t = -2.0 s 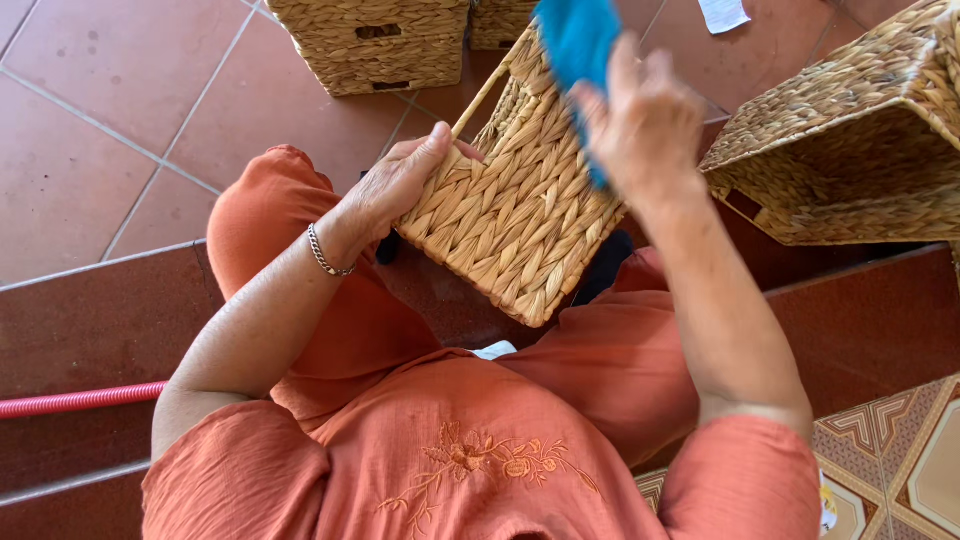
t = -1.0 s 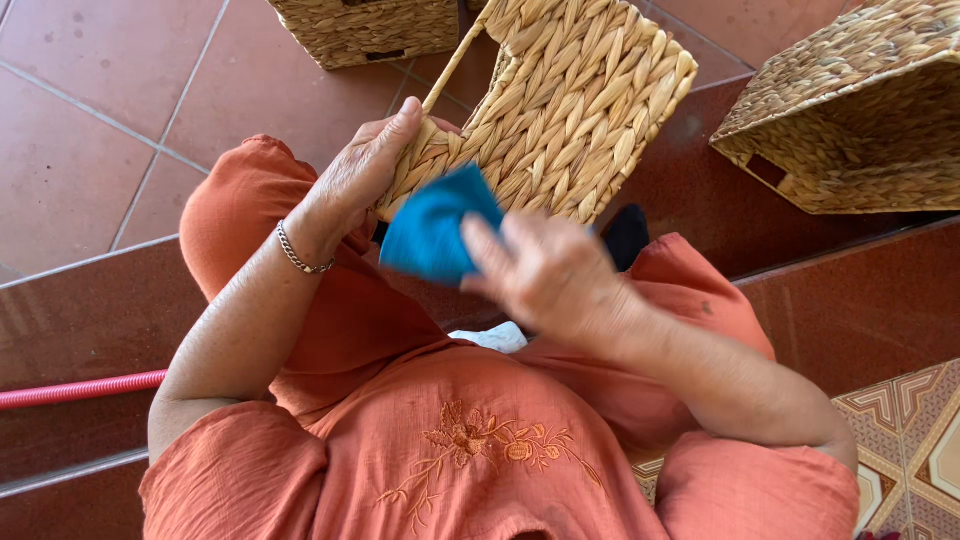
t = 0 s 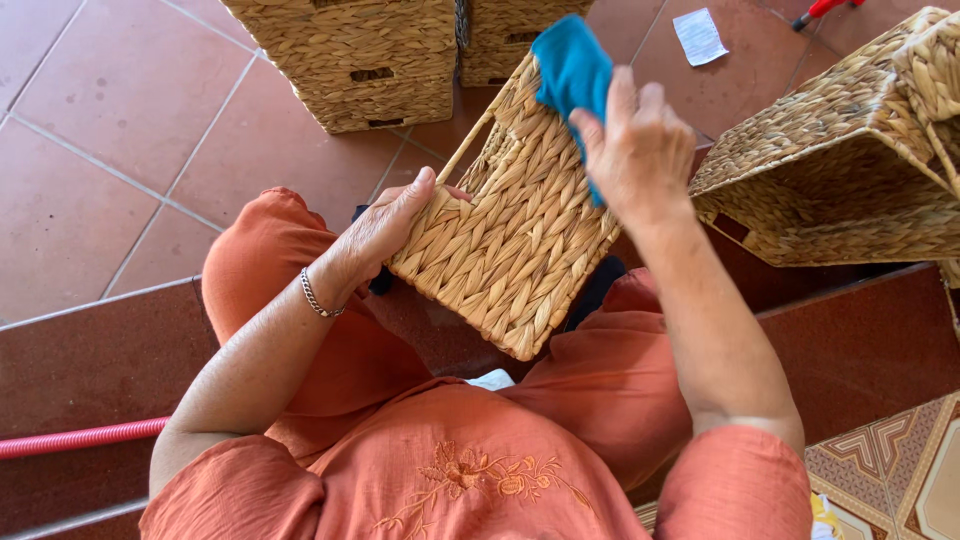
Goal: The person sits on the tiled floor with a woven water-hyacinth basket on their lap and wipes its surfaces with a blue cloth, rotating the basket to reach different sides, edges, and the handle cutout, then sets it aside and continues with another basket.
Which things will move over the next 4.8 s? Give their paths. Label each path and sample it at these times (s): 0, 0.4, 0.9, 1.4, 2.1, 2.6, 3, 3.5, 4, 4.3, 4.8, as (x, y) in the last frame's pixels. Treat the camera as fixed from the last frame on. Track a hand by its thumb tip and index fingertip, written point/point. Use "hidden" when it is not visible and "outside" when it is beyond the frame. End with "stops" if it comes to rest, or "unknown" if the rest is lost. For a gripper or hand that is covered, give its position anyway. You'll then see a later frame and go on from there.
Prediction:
woven water-hyacinth basket with bar handles: (518, 202) (519, 189) (514, 183) (509, 200) (498, 209) (518, 215) (519, 179) (513, 188) (508, 195) (520, 173) (526, 191)
blue cloth: (574, 78) (462, 237) (434, 284) (602, 115) (574, 119) (588, 70) (434, 290) (492, 196) (626, 82) (437, 268) (494, 185)
left hand: (428, 169)/(467, 204) (414, 167)/(440, 189) (406, 167)/(428, 189) (424, 186)/(437, 192) (394, 178)/(428, 192) (407, 191)/(449, 199) (405, 183)/(420, 188) (405, 177)/(426, 192) (421, 174)/(443, 193) (416, 174)/(436, 191) (422, 176)/(444, 185)
right hand: (564, 116)/(612, 72) (491, 284)/(510, 231) (467, 325)/(480, 264) (588, 158)/(641, 118) (559, 171)/(608, 138) (575, 96)/(632, 37) (460, 339)/(472, 273) (505, 244)/(534, 195) (606, 114)/(658, 78) (466, 320)/(473, 256) (504, 237)/(532, 188)

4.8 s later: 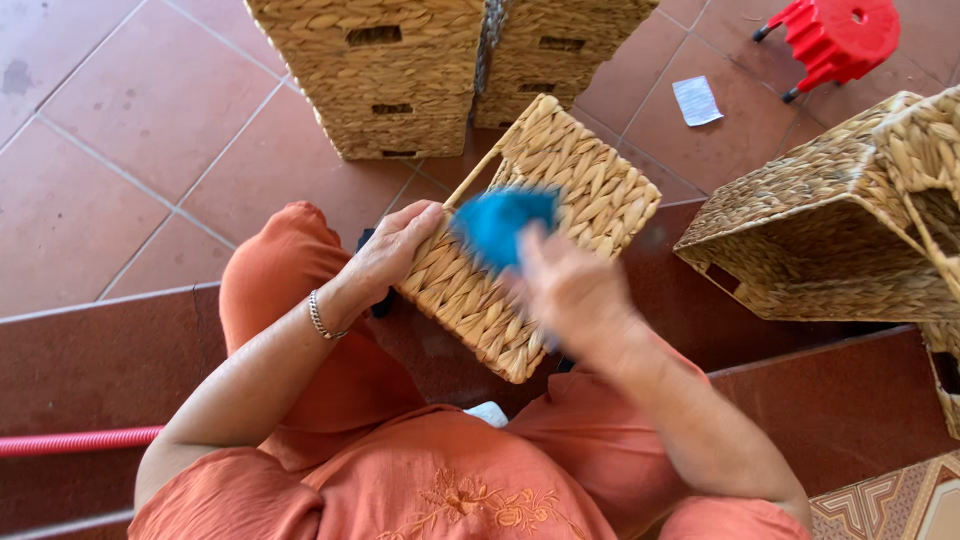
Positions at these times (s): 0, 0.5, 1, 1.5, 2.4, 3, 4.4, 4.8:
woven water-hyacinth basket with bar handles: (533, 233) (522, 238) (535, 251) (540, 250) (489, 259) (468, 263) (474, 288) (487, 290)
blue cloth: (504, 225) (647, 156) (682, 182) (693, 240) (457, 253) (591, 200) (604, 199) (643, 219)
left hand: (437, 212)/(456, 221) (462, 178)/(472, 182) (531, 141)/(540, 151) (529, 165)/(542, 174) (389, 213)/(395, 227) (359, 234)/(370, 226) (359, 275)/(354, 303) (387, 269)/(395, 284)
right hand: (510, 274)/(539, 230) (637, 160)/(668, 134) (695, 169)/(681, 176) (691, 233)/(695, 213) (460, 309)/(489, 273) (571, 210)/(599, 206) (591, 218)/(628, 198) (642, 208)/(655, 210)

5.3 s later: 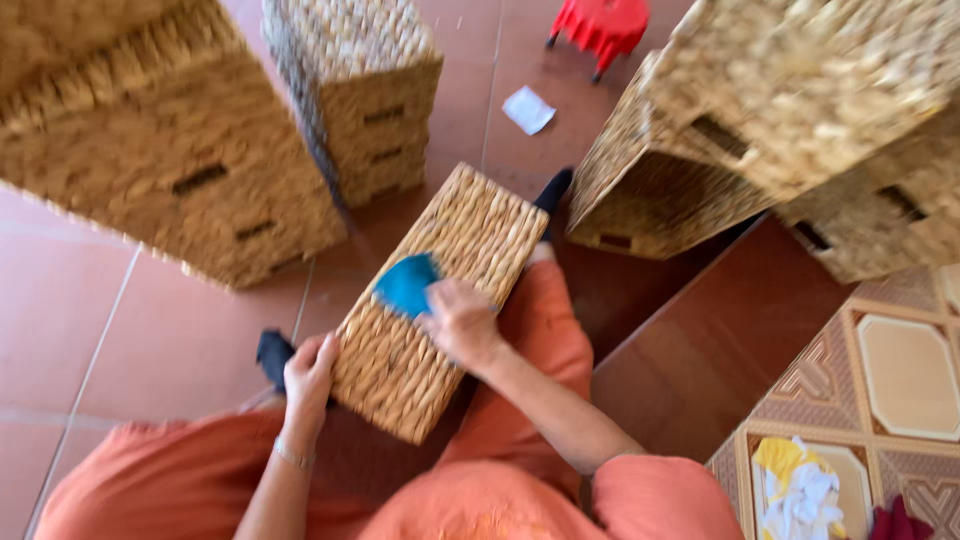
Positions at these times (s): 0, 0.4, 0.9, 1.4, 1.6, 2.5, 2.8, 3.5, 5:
blue cloth: (408, 285) (471, 221) (358, 391) (474, 229) (361, 385) (358, 382) (495, 208) (458, 231) (417, 321)
left hand: (334, 333)/(343, 334) (345, 340)/(349, 359) (335, 336)/(348, 355) (335, 337)/(348, 353) (331, 342)/(344, 356) (327, 344)/(338, 365) (332, 340)/(341, 362) (325, 337)/(343, 350) (323, 338)/(336, 353)
right hand: (420, 320)/(431, 295) (481, 245)/(494, 226) (381, 424)/(379, 384) (468, 247)/(485, 228) (393, 402)/(386, 376) (391, 396)/(371, 373) (481, 207)/(498, 173) (463, 259)/(471, 229) (443, 355)/(430, 314)

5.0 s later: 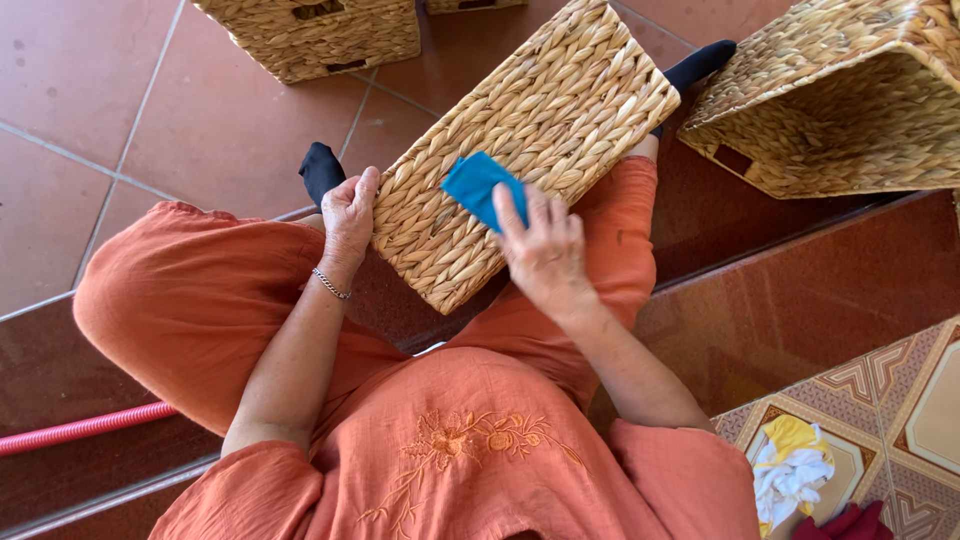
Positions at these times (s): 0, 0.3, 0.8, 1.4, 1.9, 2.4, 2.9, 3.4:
woven water-hyacinth basket with bar handles: (522, 153) (522, 148) (515, 151) (519, 147) (517, 146) (500, 150) (514, 146) (514, 137)
blue cloth: (483, 189) (476, 196) (599, 79) (453, 160) (402, 206) (628, 37) (494, 124) (415, 202)
left hand: (372, 172)/(382, 192) (372, 169)/(380, 195) (375, 163)/(385, 185) (378, 155)/(391, 172) (380, 146)/(395, 170) (384, 145)/(398, 165) (386, 140)/(402, 160) (382, 141)/(392, 146)
right hand: (500, 236)/(502, 187) (490, 239)/(483, 201) (606, 116)/(612, 76) (482, 180)/(465, 159) (442, 235)/(416, 204) (609, 85)/(640, 32) (511, 164)/(509, 122) (447, 234)/(423, 199)

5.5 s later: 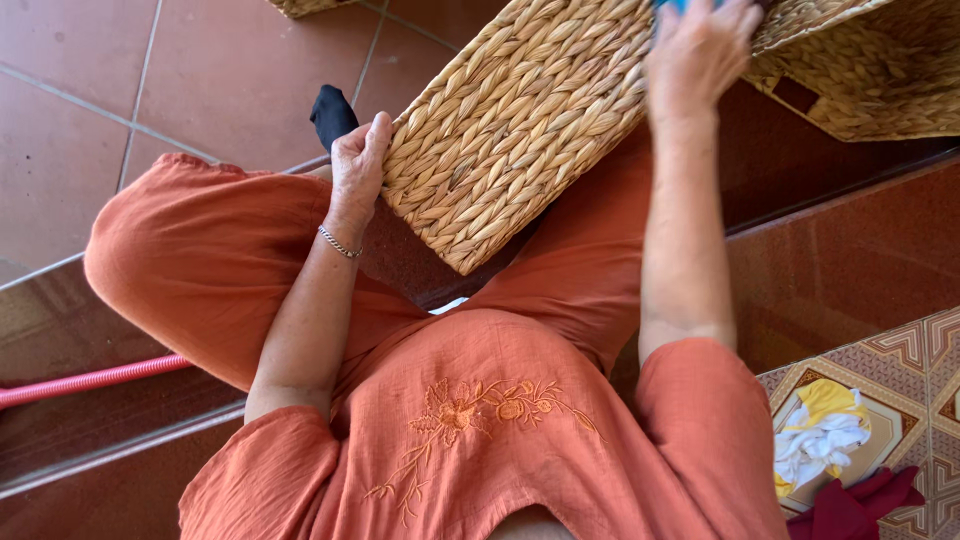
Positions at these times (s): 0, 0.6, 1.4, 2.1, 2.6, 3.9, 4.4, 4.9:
woven water-hyacinth basket with bar handles: (528, 117) (527, 115) (515, 94) (529, 104) (567, 102) (527, 116) (536, 108) (544, 85)
blue cloth: (672, 6) (656, 29) (642, 45) (580, 61) (834, 36) outside outside (451, 153)
left hand: (383, 117)/(402, 135) (377, 108)/(395, 128) (378, 91)/(375, 113) outside outside/(557, 6) (400, 112)/(422, 136) (404, 105)/(434, 113) (399, 96)/(428, 113)
right hand: (646, 9)/outside (641, 51)/outside (627, 94)/(660, 41) (593, 106)/(589, 64) (843, 39)/outside (581, 37)/outside (584, 2)/outside (493, 194)/(490, 130)

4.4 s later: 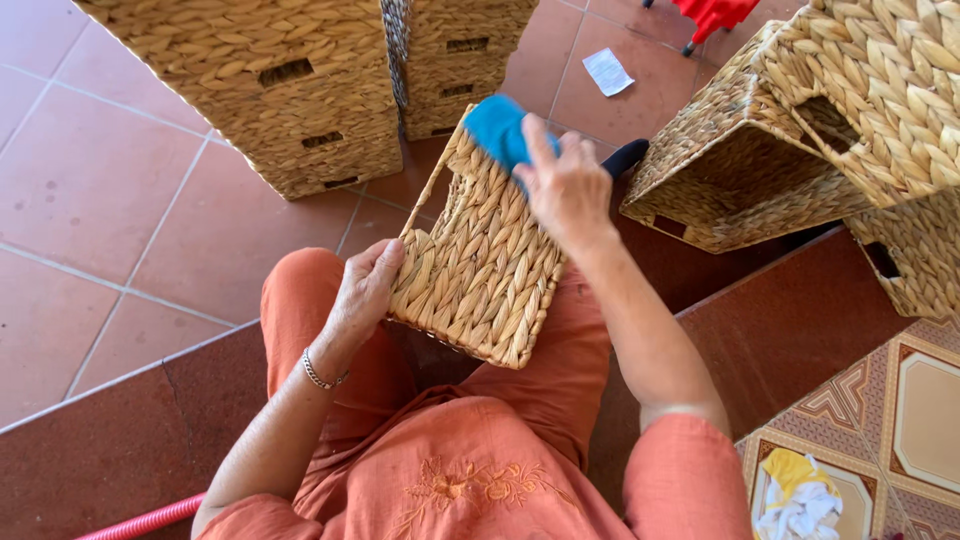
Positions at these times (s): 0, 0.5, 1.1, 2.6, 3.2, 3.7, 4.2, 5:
woven water-hyacinth basket with bar handles: (487, 240) (491, 226) (497, 222) (490, 227) (492, 222) (493, 217) (482, 232) (477, 228)
blue cloth: (504, 135) (433, 265) (431, 300) (458, 228) (432, 288) (440, 270) (548, 122) (606, 185)
left hand: (395, 243)/(415, 249) (391, 238)/(410, 250) (390, 234)/(412, 246) (393, 236)/(415, 238) (389, 237)/(412, 241) (391, 234)/(411, 236) (390, 241)/(409, 247) (359, 259)/(382, 262)
right hand: (509, 177)/(520, 127) (465, 294)/(460, 246) (460, 340)/(447, 291) (479, 254)/(484, 211) (463, 317)/(460, 268) (468, 305)/(464, 251) (536, 162)/(555, 116) (627, 188)/(632, 163)

